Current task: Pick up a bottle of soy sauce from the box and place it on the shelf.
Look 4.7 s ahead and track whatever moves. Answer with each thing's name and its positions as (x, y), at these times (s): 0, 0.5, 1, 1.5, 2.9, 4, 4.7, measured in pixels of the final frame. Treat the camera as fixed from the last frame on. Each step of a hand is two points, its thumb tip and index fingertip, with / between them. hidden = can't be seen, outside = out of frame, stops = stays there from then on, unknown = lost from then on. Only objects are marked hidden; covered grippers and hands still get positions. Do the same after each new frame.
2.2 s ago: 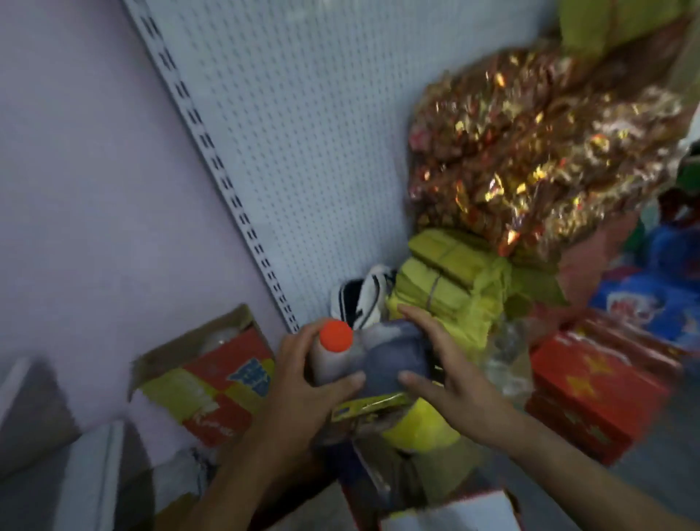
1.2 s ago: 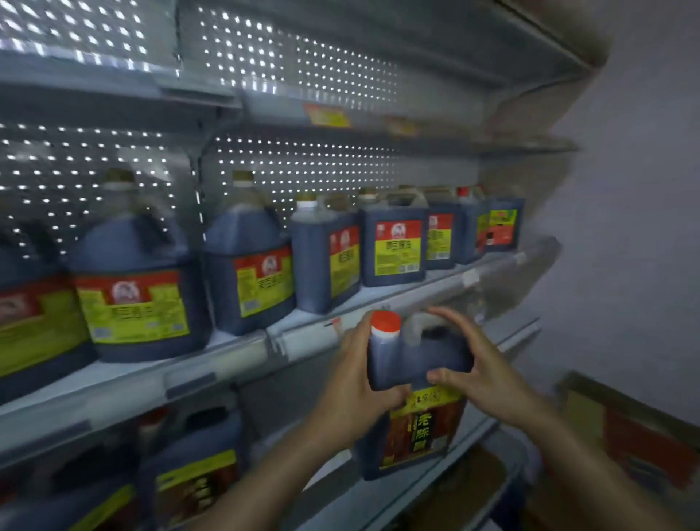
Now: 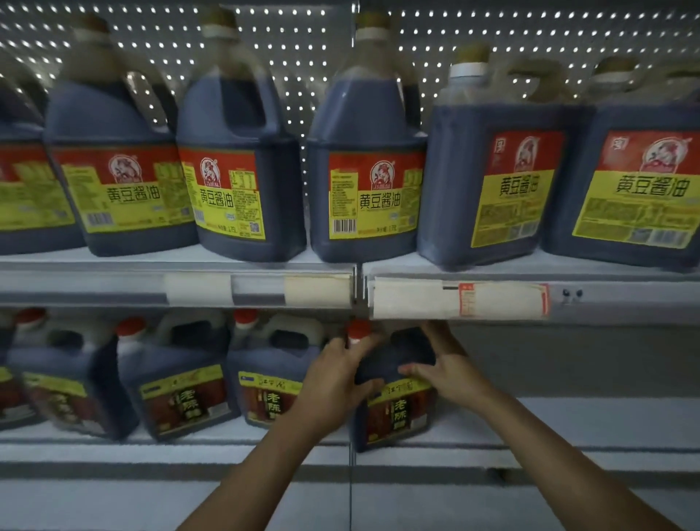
left hand: (381, 380)/(380, 329) (379, 373)/(372, 325) (373, 374)/(374, 329) (360, 402)/(378, 370) unknown
right hand: (399, 366)/(408, 308) (411, 368)/(401, 327) (406, 365)/(404, 318) (412, 379)/(417, 341) unknown

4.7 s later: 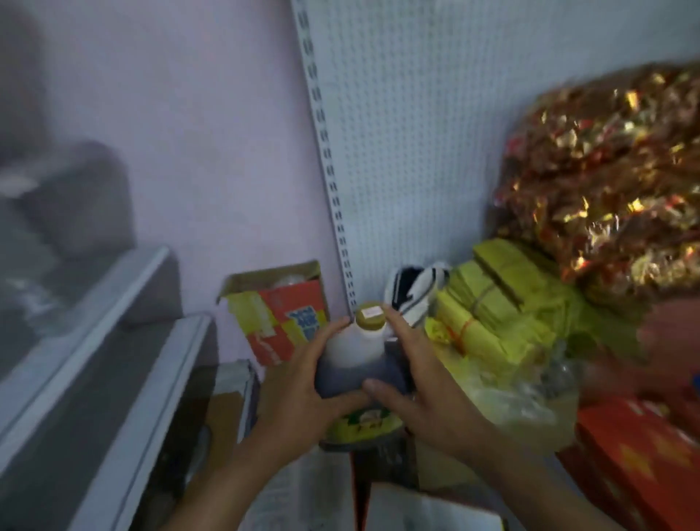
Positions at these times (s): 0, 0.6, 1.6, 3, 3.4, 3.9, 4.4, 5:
gold-capped bottle with green and yellow label: (363, 383) hidden outside outside outside outside stops

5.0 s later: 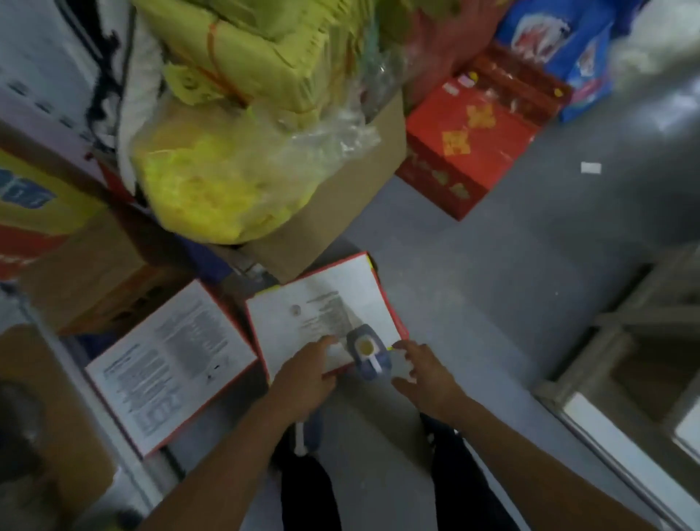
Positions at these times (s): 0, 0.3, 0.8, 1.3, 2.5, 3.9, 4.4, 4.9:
gold-capped bottle with green and yellow label: (369, 351) (367, 352) (354, 345) outside hidden hidden hidden hidden
left hand: (340, 366)/(341, 336) (344, 350)/(363, 315) (345, 362)/(346, 323) unknown
right hand: (394, 380)/(394, 356) (358, 382)/(379, 340) (357, 342)/(357, 321) unknown

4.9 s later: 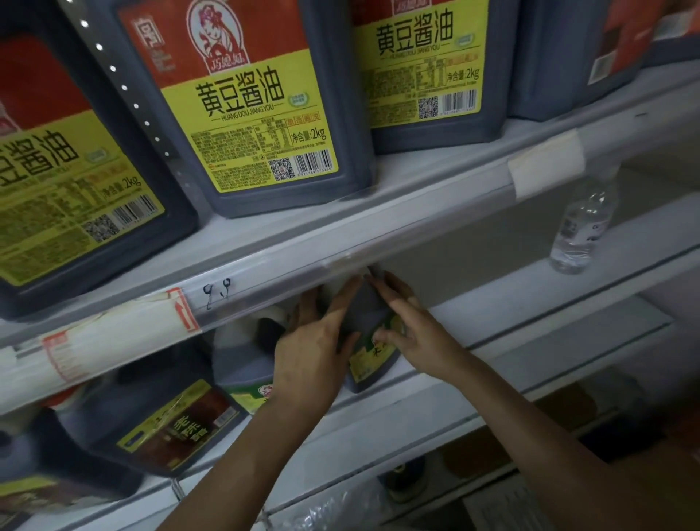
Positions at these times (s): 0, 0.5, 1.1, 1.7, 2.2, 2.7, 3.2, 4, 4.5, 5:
gold-capped bottle with green and yellow label: (366, 334) (349, 318) stops
red-capped jug with dark green label: hidden hidden outside outside outside outside outside hidden outside (419, 521)
left hand: (358, 338)/(355, 274) (324, 407)/(340, 366) outside outside outside outside outside unknown
right hand: (377, 329)/(371, 275) (374, 391)/(380, 354) outside outside outside outside outside unknown

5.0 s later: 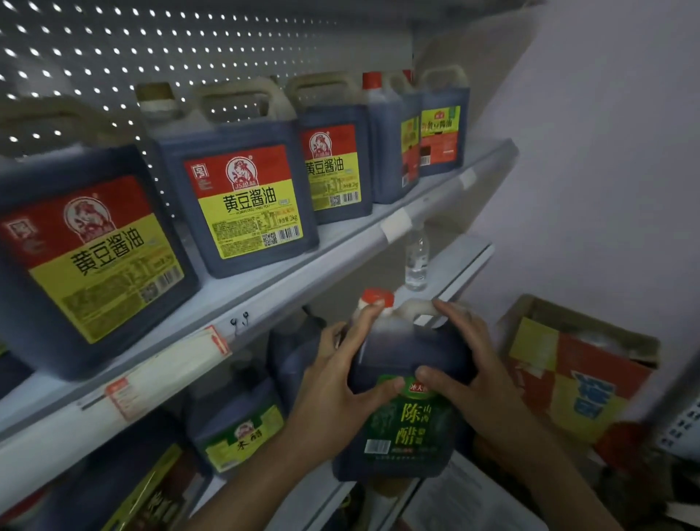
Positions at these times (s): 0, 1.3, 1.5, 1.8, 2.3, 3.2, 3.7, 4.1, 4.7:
red-capped jug with dark green label: (402, 392) (384, 298) (383, 296) (381, 295) (379, 294) (378, 296) (377, 302) (376, 306) (354, 353)
left hand: (405, 380)/(380, 302) (372, 306)/(353, 267) (369, 306)/(348, 270) (366, 307)/(345, 271) (360, 310)/(350, 268) (357, 311)/(349, 271) (353, 314)/(345, 273) (355, 351)/(352, 310) (284, 476)/(283, 413)
right hand: (419, 369)/(435, 306) (379, 293)/(375, 257) (377, 295)/(373, 257) (381, 294)/(378, 257) (377, 296)/(375, 257) (379, 299)/(375, 266) (382, 300)/(378, 269) (397, 323)/(390, 287) (364, 439)/(355, 397)

